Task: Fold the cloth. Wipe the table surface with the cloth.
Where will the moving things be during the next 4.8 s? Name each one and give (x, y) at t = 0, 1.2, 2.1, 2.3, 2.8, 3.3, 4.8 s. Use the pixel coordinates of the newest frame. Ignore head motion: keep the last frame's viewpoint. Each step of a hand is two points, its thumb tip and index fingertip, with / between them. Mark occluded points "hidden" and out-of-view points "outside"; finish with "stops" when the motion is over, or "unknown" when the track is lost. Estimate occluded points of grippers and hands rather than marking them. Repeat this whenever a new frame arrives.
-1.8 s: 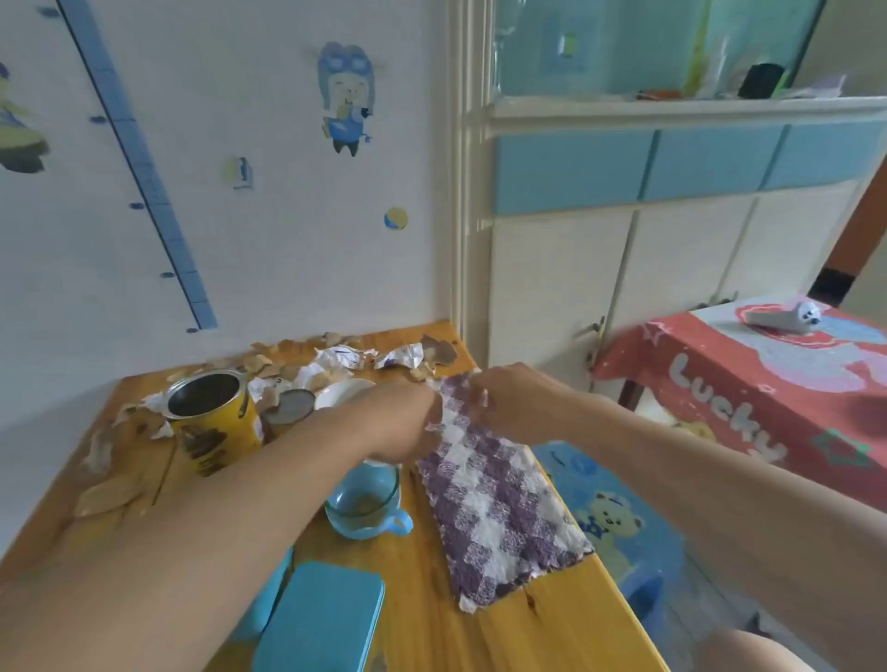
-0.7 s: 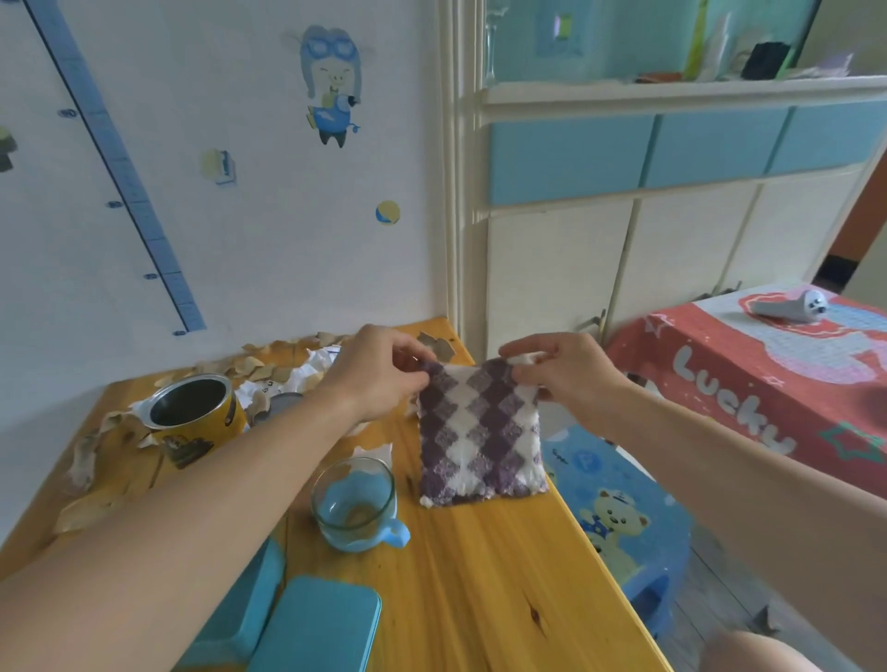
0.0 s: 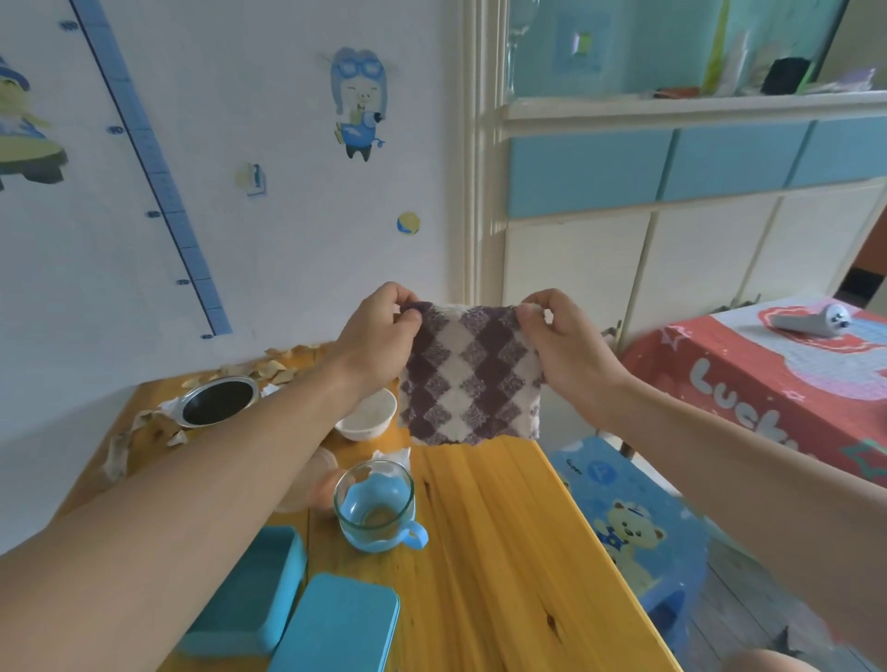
purple and white checkered cloth: (471, 374) (480, 393) (499, 431) (497, 405) (482, 368) (444, 364) (395, 357)
pile of crumpled paper scraps: (309, 369) (309, 369) (309, 369) (309, 369) (309, 369) (319, 338) (289, 363)
left hand: (413, 309)/(424, 312) (417, 344)/(428, 316) (369, 428)/(379, 406) (364, 428)/(371, 404) (361, 408)/(366, 376) (363, 398)/(362, 366) (380, 502)/(397, 417)
right hand: (523, 301)/(513, 313) (465, 308)/(486, 370) (495, 383)/(503, 388) (505, 364)/(515, 373) (488, 335)/(497, 338) (440, 334)/(443, 337) (392, 332)/(397, 320)

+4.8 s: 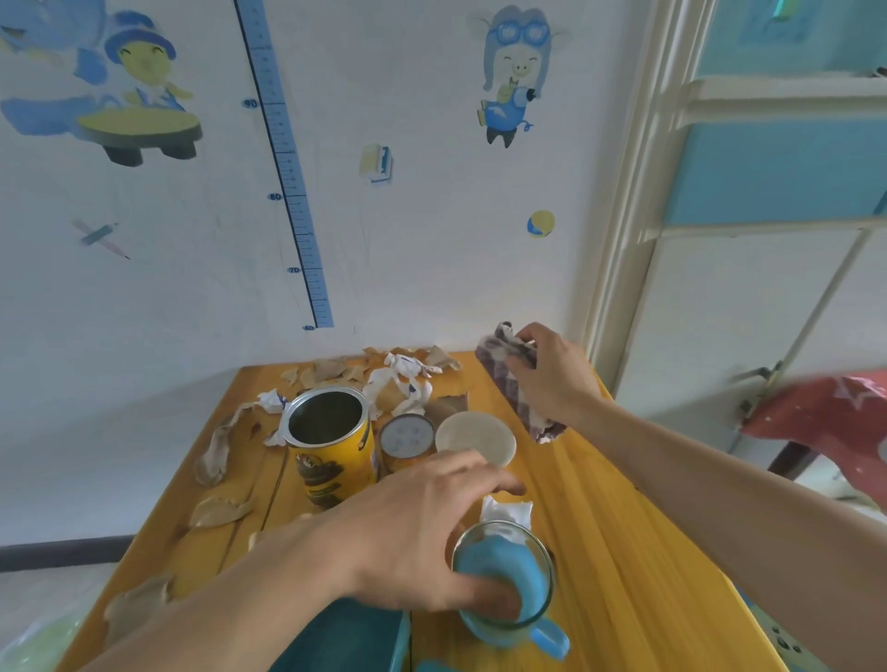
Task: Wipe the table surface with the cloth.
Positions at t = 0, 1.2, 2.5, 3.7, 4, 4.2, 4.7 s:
purple and white checkered cloth: (513, 381) (564, 454) (562, 498) (596, 524) (598, 519) (595, 516) (605, 517)
small white bowl: (475, 439) (501, 397) (512, 356) stops
glass cup with blue holder: (504, 585) (504, 585) (504, 585) (519, 508) (519, 432) (533, 416) (526, 397)
left hand: (526, 605)/(539, 478) (500, 433)/(513, 354) (512, 422)/(508, 373) (555, 551)/(518, 426) (542, 445)/(512, 367) (560, 419)/(522, 357) (547, 406)/(510, 350)
right hand: (514, 352)/(519, 338) (552, 418)/(558, 398) (546, 456)/(556, 443) (578, 471)/(593, 478) (578, 467)/(592, 478) (584, 466)/(598, 477) (595, 466)/(605, 476)

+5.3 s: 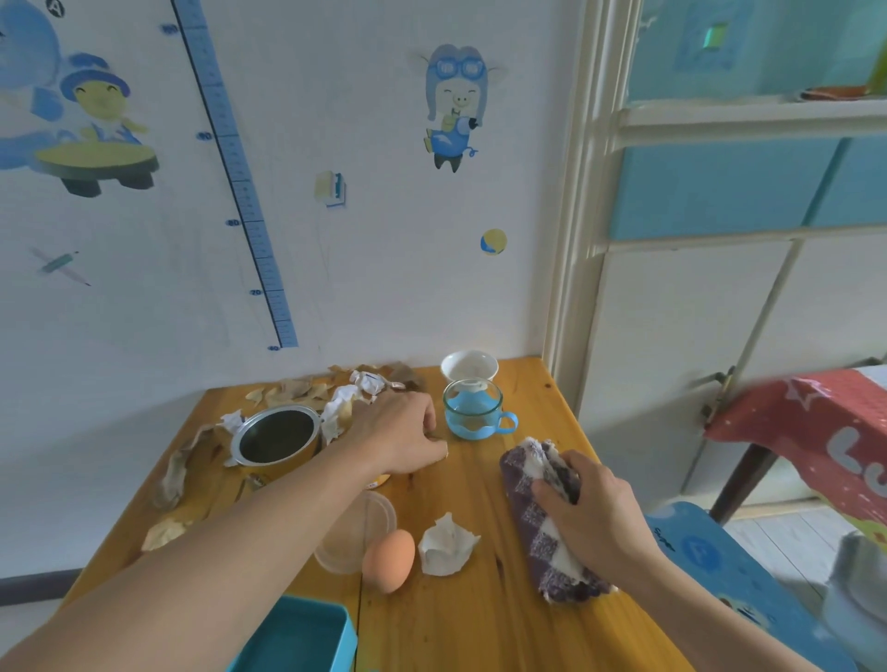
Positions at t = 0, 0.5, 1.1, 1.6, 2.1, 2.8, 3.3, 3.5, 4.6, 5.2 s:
purple and white checkered cloth: (547, 524) (487, 538) (491, 518) (426, 543) (420, 540) (482, 545) (479, 524) (479, 522) (451, 490) (358, 357)
brown egg: (388, 560) (388, 560) (292, 563) (211, 565) (133, 604) (401, 418) hidden hidden (456, 370) (456, 370)
tall yellow can: (279, 443) (279, 443) (279, 443) (279, 443) (279, 443) (279, 443) (279, 443) (279, 443) (283, 471) (270, 387)
left hand: (443, 442)/(431, 427) (431, 420)/(432, 410) (325, 532)/(335, 504) (230, 573)/(252, 527) (142, 631)/(177, 562) (424, 431)/(420, 397) (473, 351)/(466, 346) (462, 363)/(468, 351) (316, 476)/(323, 404) (302, 392)/(309, 325)
right hand: (536, 475)/(551, 489) (476, 488)/(487, 488) (478, 478)/(491, 465) (412, 503)/(431, 503) (407, 500)/(425, 499) (470, 499)/(487, 514) (473, 479)/(492, 499) (470, 479)/(486, 494) (440, 450)/(455, 450) (378, 342)/(367, 336)

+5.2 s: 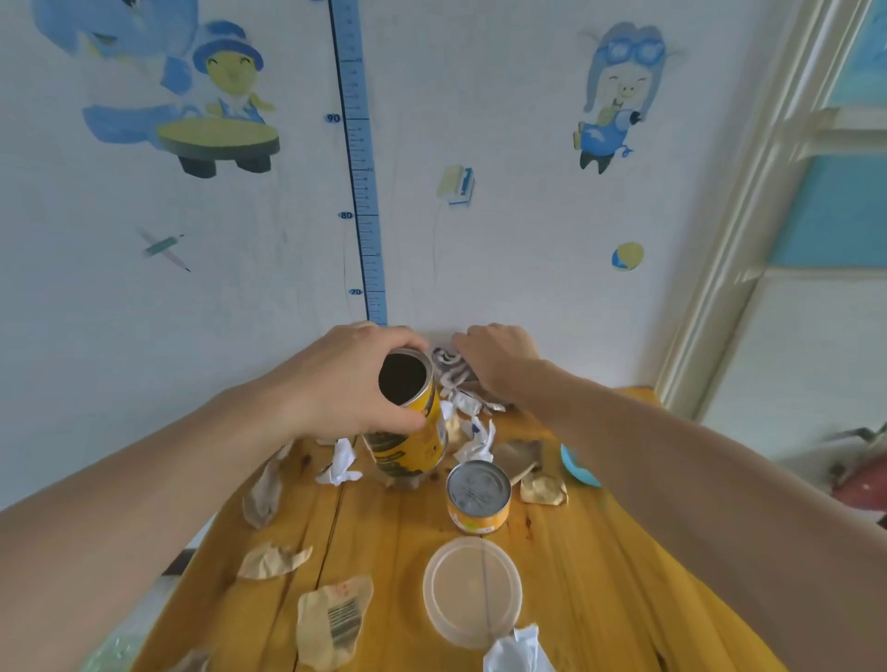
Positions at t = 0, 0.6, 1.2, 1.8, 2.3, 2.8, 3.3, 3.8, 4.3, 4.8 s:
purple and white checkered cloth: (455, 371) (453, 426) (439, 466) (448, 440) (468, 408) (483, 455) (552, 511) (541, 536) (534, 522) (543, 458)
tall yellow can: (406, 413) (414, 342) (487, 370) (511, 369) (510, 379) stops
small tin can: (478, 496) (478, 496) (478, 496) (478, 496) (478, 496) (462, 569) (459, 551) (455, 420) (443, 403) (440, 400)
pile of crumpled paper scraps: (467, 423) (424, 477) (419, 517) stops
left hand: (432, 419)/(435, 339) (435, 345)/(433, 266) (506, 371)/(487, 314) (521, 346)/(492, 310) (451, 378)/(438, 346) (482, 582)/(469, 509) (487, 612)/(472, 493) (475, 441)/(456, 384) (461, 417)/(440, 379) (406, 394)/(414, 365)
right hand: (479, 357)/(466, 349) (486, 409)/(451, 404) (476, 461)/(446, 435) (482, 435)/(451, 406) (497, 413)/(485, 391) (522, 452)/(509, 446) (552, 490)/(550, 456) (544, 517)/(542, 489) (532, 505)/(530, 474) (545, 440)/(541, 419)

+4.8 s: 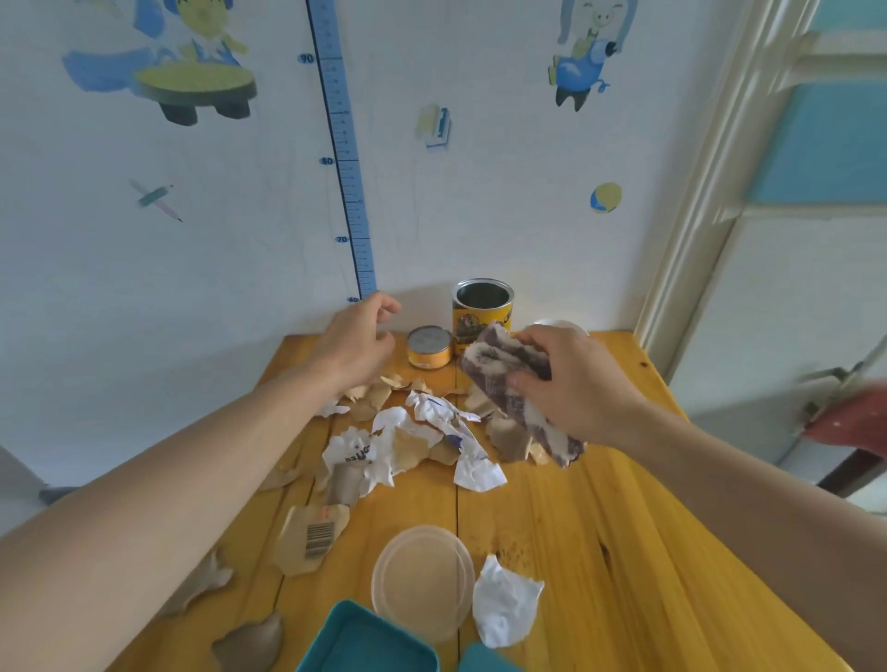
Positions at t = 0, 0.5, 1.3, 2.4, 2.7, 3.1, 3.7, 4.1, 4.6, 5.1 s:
purple and white checkered cloth: (510, 385) (434, 367) (450, 383) (526, 385) (511, 397) (529, 391) (579, 395) (574, 407) (604, 400) (619, 409)
teal square box: (367, 643) (367, 643) outside outside outside outside outside outside outside (525, 412)
teal square lid: (488, 660) (488, 660) (488, 660) (488, 660) outside (494, 643) (601, 554) (606, 568) (592, 535) (502, 377)
left hand: (389, 334)/(397, 307) (395, 401)/(408, 387) (375, 608)/(397, 609) outside outside outside (648, 665)/(658, 565) outside/(664, 575) (621, 638)/(646, 539) (513, 423)/(522, 361)
right hand: (512, 369)/(510, 351) (467, 367)/(446, 363) (475, 381)/(462, 362) (547, 381)/(529, 356) (528, 395)/(519, 376) (549, 387)/(533, 365) (604, 395)/(593, 383) (592, 409)/(579, 382) (631, 397)/(609, 372) (646, 404)/(629, 391)

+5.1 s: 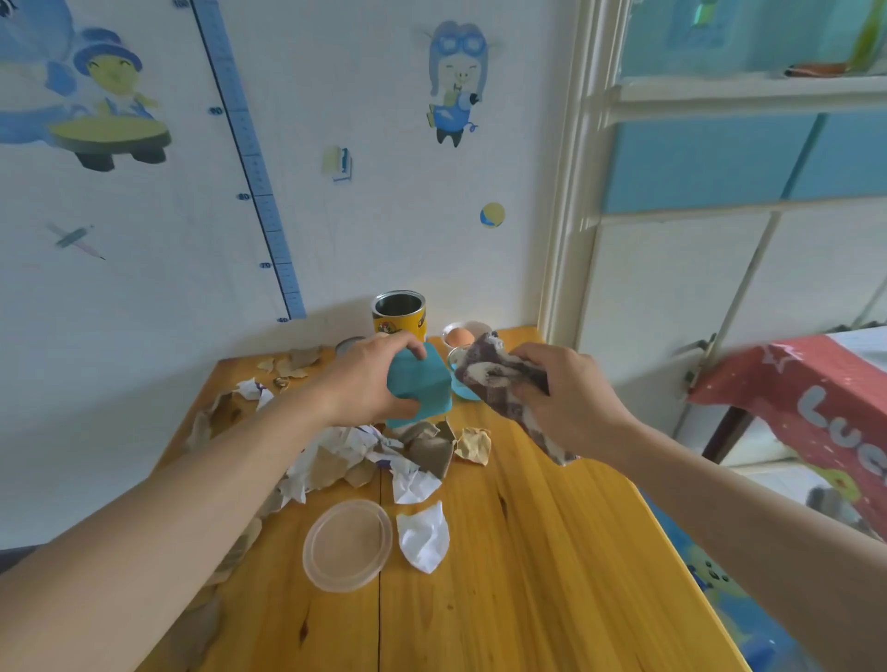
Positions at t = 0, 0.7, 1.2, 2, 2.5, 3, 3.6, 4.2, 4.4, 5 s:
purple and white checkered cloth: (499, 382) (484, 411) (461, 419) (425, 427) (431, 425) (447, 400) (448, 411) (441, 410) (445, 411) (515, 424)
teal square box: (421, 392) (418, 381) (423, 373) (410, 378) stops
clear round plastic lid: (348, 545) (348, 545) (348, 545) (337, 551) (337, 524) (374, 326) (402, 299) (404, 298) (404, 298) (394, 297)
left hand: (420, 406)/(426, 355) (414, 388)/(429, 354) (411, 388)/(430, 351) (372, 540)/(361, 482) (353, 575)/(362, 478) (394, 352)/(380, 313) (415, 314)/(407, 298) (419, 316)/(406, 301) (419, 317)/(406, 301) (381, 310)/(380, 300)
right hand: (517, 376)/(506, 367) (488, 401)/(481, 380) (472, 412)/(462, 391) (436, 419)/(428, 400) (437, 416)/(433, 399) (458, 389)/(452, 377) (449, 404)/(444, 390) (445, 405)/(440, 390) (451, 406)/(443, 390) (513, 407)/(512, 404)

